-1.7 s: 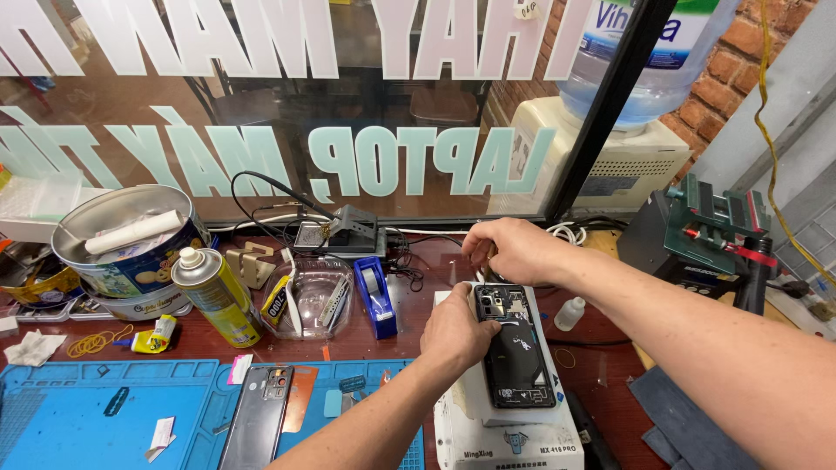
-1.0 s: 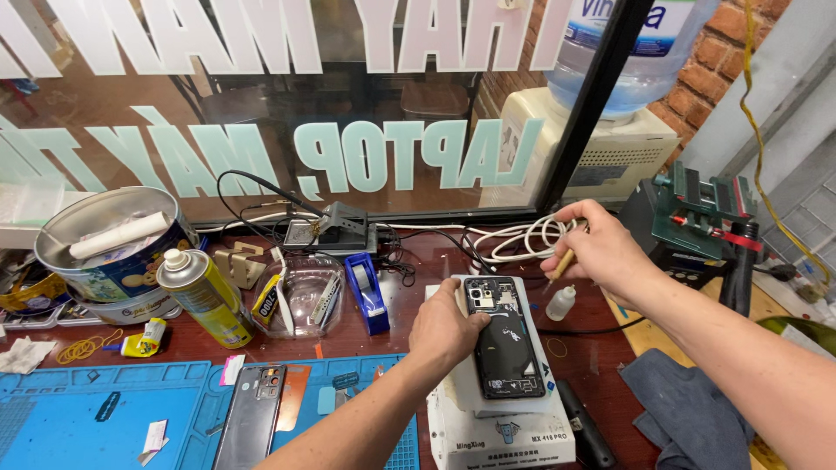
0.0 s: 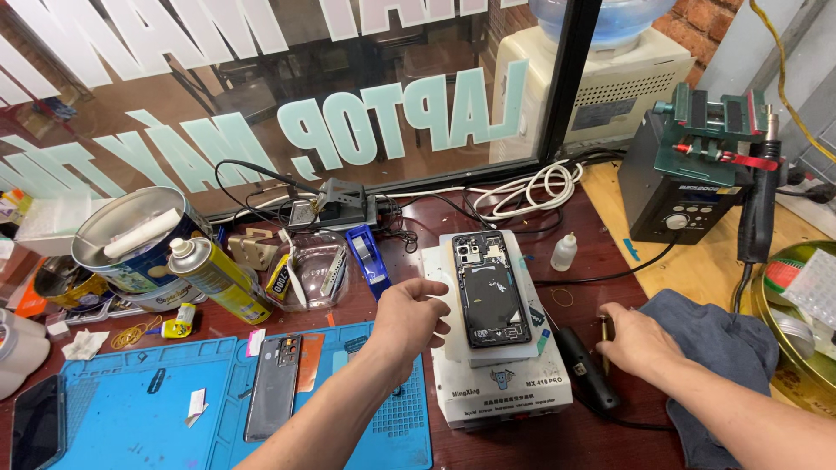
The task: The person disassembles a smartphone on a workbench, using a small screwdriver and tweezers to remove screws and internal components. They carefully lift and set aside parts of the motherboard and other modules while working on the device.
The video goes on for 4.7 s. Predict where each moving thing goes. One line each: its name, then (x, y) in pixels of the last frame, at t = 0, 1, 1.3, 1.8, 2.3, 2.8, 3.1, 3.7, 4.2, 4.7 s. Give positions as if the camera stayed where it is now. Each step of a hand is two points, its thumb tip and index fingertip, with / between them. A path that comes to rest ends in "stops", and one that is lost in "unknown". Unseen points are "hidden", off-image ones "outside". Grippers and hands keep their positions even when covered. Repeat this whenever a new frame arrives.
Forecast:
small brass screwdriver: (605, 342) (596, 350) (584, 333) (540, 221) (524, 239) (525, 240) (518, 241) (511, 243) (511, 241) (506, 256)
left hand: (441, 308)/(447, 293) (510, 333)/(462, 264) (491, 315)/(484, 295) (506, 313)/(499, 274) (508, 320)/(496, 280) stops
right hand: (603, 348)/(605, 312) (581, 326)/(588, 315) (597, 343)/(590, 325) (538, 220)/(544, 205) (518, 234)/(520, 209) (518, 235)/(519, 211) (514, 242)/(512, 225) (513, 244)/(509, 233) (504, 239)/(515, 221) (494, 242)/(510, 236)

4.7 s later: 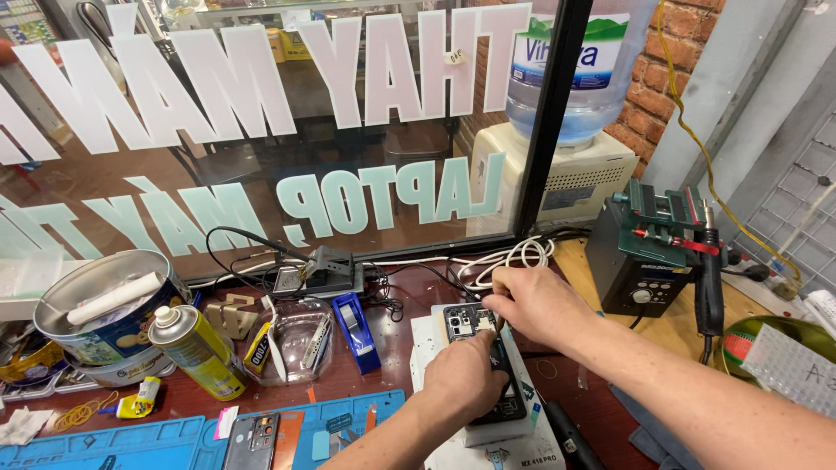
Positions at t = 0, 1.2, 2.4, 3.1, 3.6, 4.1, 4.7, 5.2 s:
small brass screwdriver: (499, 317) hidden (494, 306) (499, 294) (494, 293) (476, 299) (472, 309) (472, 311)
left hand: (502, 382)/(490, 340) (501, 382)/(491, 341) (470, 345)/(468, 344) (422, 345)/(421, 338) (427, 344)/(419, 345) (430, 338)/(426, 331) (455, 349)/(428, 333) (439, 342)/(433, 335)
right hand: (487, 304)/(502, 298) (488, 302)/(477, 292) (489, 305)/(476, 286) (495, 283)/(490, 272) (490, 283)/(484, 271) (464, 293)/(462, 285) (461, 305)/(458, 297) (463, 304)/(460, 295)

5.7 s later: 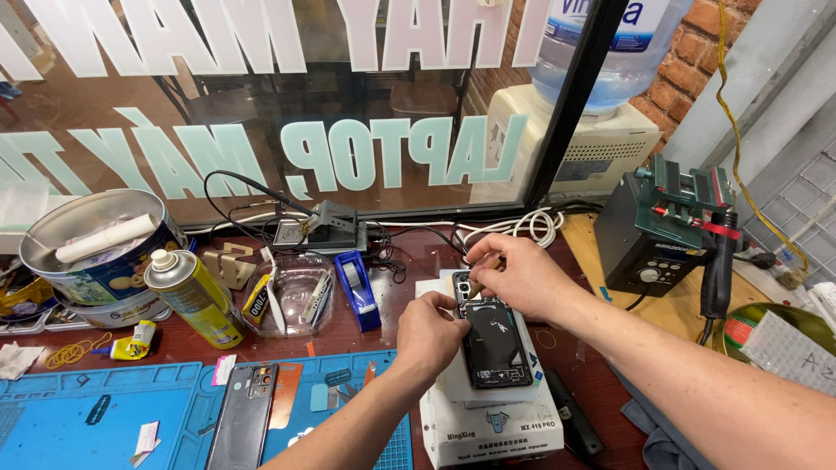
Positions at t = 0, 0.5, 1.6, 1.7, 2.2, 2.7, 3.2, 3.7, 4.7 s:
small brass screwdriver: (481, 282) (473, 284) (458, 295) (460, 297) (459, 292) (464, 287) (499, 258) (541, 276) (527, 279)
left hand: (465, 325)/(452, 310) (464, 324)/(451, 307) (465, 325)/(451, 306) (464, 325)/(452, 307) (464, 323)/(451, 302) (456, 316)/(449, 307) (426, 302)/(424, 304) (425, 308)/(424, 304) (464, 318)/(456, 301)
right hand: (478, 272)/(470, 264) (470, 280)/(458, 267) (457, 276)/(439, 271) (459, 274)/(441, 272) (457, 275)/(442, 266) (469, 279)/(448, 270) (499, 247)/(497, 223) (546, 246)/(540, 229) (519, 295)/(518, 269)

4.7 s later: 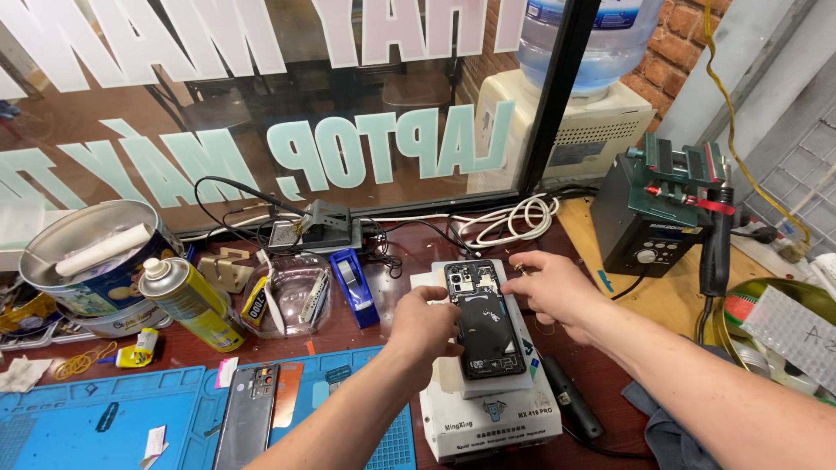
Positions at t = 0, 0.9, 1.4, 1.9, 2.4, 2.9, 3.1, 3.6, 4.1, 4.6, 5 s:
small brass screwdriver: (520, 270) (536, 313) (537, 317) (544, 320) (515, 275) (509, 273) (505, 273) (511, 293) (463, 264) (421, 239) (467, 245)
black charging coil sheet: (485, 325) (485, 325) (486, 326) (484, 323) (484, 325) (483, 323) (478, 313) (404, 301) (344, 346) (236, 426) (246, 429)
silver metal shield plate: (485, 282) (485, 282) (481, 281) (485, 275) (487, 288) (490, 281) (488, 278) (445, 260) (338, 334) (235, 418) (249, 432)
left hand: (457, 313)/(450, 296) (458, 325)/(445, 292) (465, 324)/(446, 292) (474, 318)/(464, 314) (468, 319)/(466, 322) (474, 330)/(474, 335) (471, 318)/(481, 320) (398, 305)/(396, 316) (340, 338)/(341, 343) (235, 422)/(236, 431) (232, 432)/(209, 421)
right hand: (512, 287)/(511, 261) (506, 277)/(498, 287) (491, 286)/(491, 282) (503, 271)/(502, 273) (498, 284)/(497, 287) (497, 281)/(492, 281) (493, 283)/(493, 284) (472, 253)/(471, 254) (363, 317)/(366, 316) (404, 247)/(401, 261) (455, 247)/(451, 259)

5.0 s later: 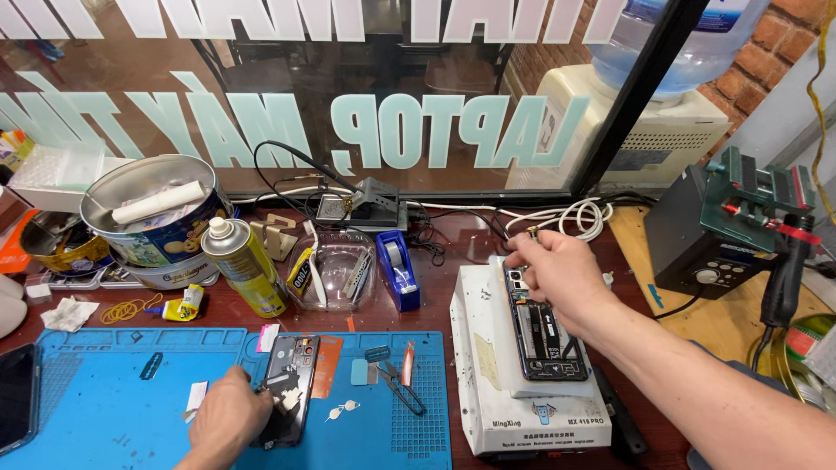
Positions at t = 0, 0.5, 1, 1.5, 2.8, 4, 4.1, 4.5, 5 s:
small brass screwdriver: (533, 236) (573, 261) (544, 291) (577, 272) (519, 279) (623, 327) (627, 344) (622, 386) (616, 384)
left hand: (267, 393)/(245, 380) (485, 316)/(479, 317) (530, 326)/(502, 290) (528, 328)/(517, 287) (534, 335)/(492, 283) (535, 333)/(501, 283) (536, 332)/(502, 281) (535, 332)/(498, 281) (535, 334)/(495, 281)
right hand: (520, 237)/(512, 249) (558, 271)/(554, 275) (537, 303)/(530, 287) (559, 279)/(556, 270) (523, 289)/(504, 267) (610, 306)/(606, 307) (616, 327)/(610, 326) (607, 374)/(614, 364) (603, 376)/(610, 368)

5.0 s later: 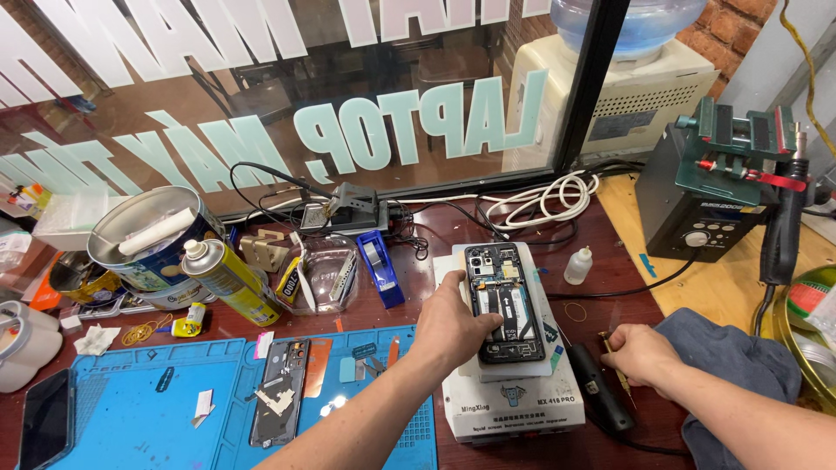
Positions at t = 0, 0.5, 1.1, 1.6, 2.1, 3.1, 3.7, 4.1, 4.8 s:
small brass screwdriver: (618, 367) (581, 236) (492, 221) (489, 221) (486, 221) (480, 227) (477, 234) (524, 207) (636, 366)
right hand: (603, 360)/(612, 351) (572, 229)/(585, 227) (487, 213)/(491, 192) (485, 213)/(487, 192) (482, 216)/(481, 193) (474, 224)/(479, 206) (470, 222)/(464, 209) (524, 205)/(529, 196) (622, 355)/(629, 319)

